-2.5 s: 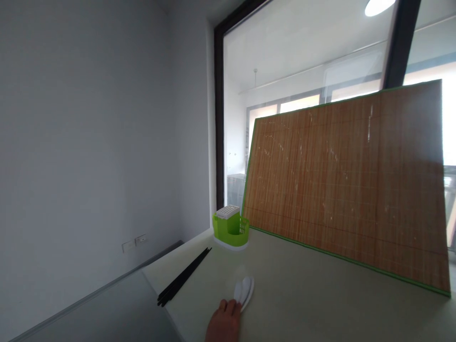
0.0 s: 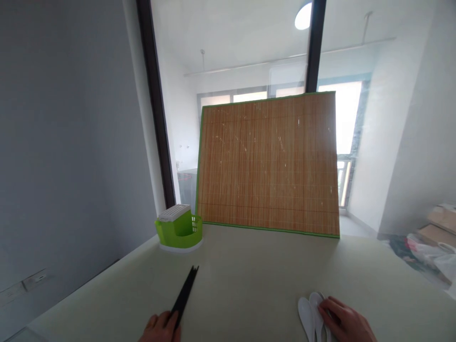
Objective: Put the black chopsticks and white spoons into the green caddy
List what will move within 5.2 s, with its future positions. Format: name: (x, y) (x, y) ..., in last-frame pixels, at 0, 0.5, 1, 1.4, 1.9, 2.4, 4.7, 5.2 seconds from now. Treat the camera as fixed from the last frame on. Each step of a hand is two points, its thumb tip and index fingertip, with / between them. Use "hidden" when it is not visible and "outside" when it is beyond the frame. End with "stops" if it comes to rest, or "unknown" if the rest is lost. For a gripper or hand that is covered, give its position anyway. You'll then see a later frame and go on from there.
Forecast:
green utensil caddy: (180, 232) (180, 232) (180, 232) (180, 228) (179, 230) (227, 243) (289, 254) (289, 254)
black chopsticks: hidden (264, 315) (264, 315) (264, 315) (264, 315) (264, 315) (254, 299) (260, 284)
right hand: (321, 310)/(321, 316) (321, 309)/(321, 315) (322, 311)/(321, 316) (322, 309)/(321, 315) (322, 309)/(320, 315) (321, 308)/(319, 313) outside/(279, 338) (274, 337)/(276, 329)

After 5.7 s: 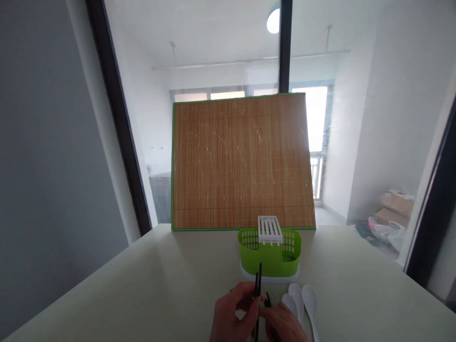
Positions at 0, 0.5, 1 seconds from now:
right hand: outside/(255, 320) (254, 337)/(260, 338) (256, 332)/(261, 336)

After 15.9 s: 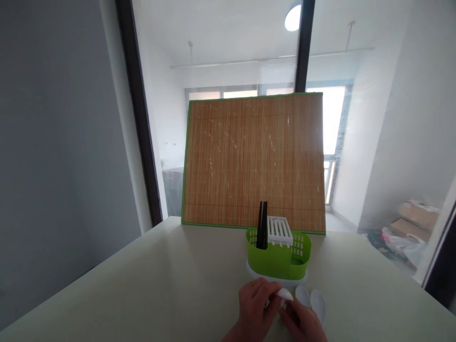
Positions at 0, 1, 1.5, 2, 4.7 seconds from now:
white spoon: (282, 294) (254, 229) stops
pair of white spoons: (311, 303) (311, 303) (305, 304) (297, 300) (254, 231)
left hand: (277, 295)/(281, 293) (252, 223)/(251, 223) (250, 253)/(249, 246) (277, 300)/(278, 288) (251, 227)/(248, 217)
right hand: (279, 310)/(283, 316) (282, 308)/(279, 309) (306, 293)/(304, 285) (299, 295)/(297, 297) (296, 302)/(291, 299)

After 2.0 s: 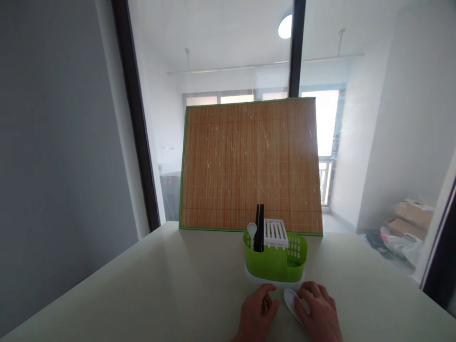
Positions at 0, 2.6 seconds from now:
pair of white spoons: (294, 302) (251, 234)
left hand: (275, 304)/(276, 291) (248, 230)/(245, 220)

